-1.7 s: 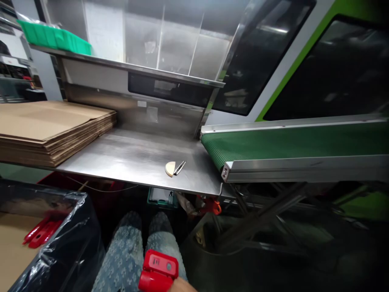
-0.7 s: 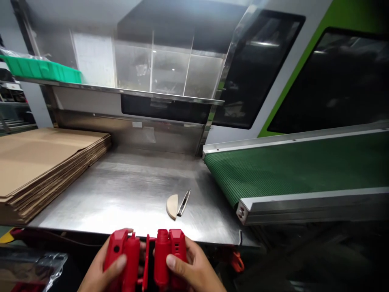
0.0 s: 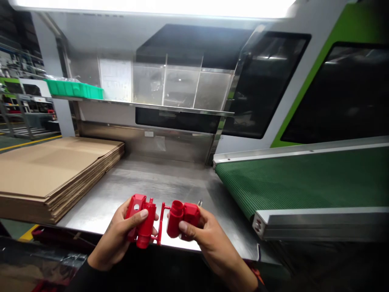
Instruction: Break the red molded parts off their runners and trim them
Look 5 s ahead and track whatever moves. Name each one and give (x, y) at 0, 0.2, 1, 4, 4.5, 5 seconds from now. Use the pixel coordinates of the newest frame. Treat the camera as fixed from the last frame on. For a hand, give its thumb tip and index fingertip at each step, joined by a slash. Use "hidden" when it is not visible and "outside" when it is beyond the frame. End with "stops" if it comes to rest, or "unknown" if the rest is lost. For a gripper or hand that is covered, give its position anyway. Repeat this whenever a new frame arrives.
red molded plastic housing: (140, 220) (136, 232) (111, 218) hidden hidden (142, 217)
red molded plastic housing: (183, 219) (180, 224) (161, 214) hidden hidden (167, 216)
red plastic runner: (161, 223) (153, 234) (130, 214) hidden hidden hidden
left hand: (149, 208)/(147, 207) (144, 213)/(146, 212) (119, 207)/(120, 206) unknown
right hand: (182, 221)/(177, 207) (180, 229)/(171, 220) (163, 208)/(167, 196) unknown

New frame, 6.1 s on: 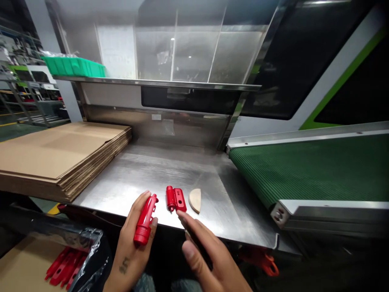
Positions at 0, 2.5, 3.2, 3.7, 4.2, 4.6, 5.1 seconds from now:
red molded plastic housing: (145, 219) (172, 227) (162, 220) (165, 232) (173, 229) (174, 234) (175, 221)
slim metal utility knife: (196, 241) hidden (219, 243) (209, 232) (212, 240) (221, 246) (220, 253)
left hand: (156, 214)/(149, 193) (178, 227)/(178, 196) (144, 197)/(173, 198) (155, 205)/(171, 197) (152, 211)/(155, 196) (167, 237)/(141, 191) (161, 215)/(155, 196)

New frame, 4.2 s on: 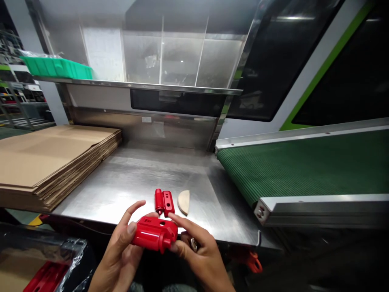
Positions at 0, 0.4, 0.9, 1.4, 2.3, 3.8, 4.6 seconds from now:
red molded plastic housing: (155, 233) (155, 238) (158, 225) (155, 224) (134, 206) (122, 209) (121, 207)
slim metal utility knife: (192, 242) (199, 247) (197, 254) (195, 239) (205, 198) (191, 192) (191, 192)
beige half-round pad: (184, 202) (184, 202) (184, 202) (184, 202) (184, 202) (127, 196) (128, 195)
left hand: (133, 216)/(139, 201) (146, 242)/(124, 196) (143, 220)/(139, 200) unknown
right hand: (173, 244)/(171, 217) (171, 258)/(172, 213) (172, 247)/(177, 220) (174, 231)/(173, 215) (197, 191)/(195, 183) (133, 201)/(136, 195) (133, 202)/(134, 198)

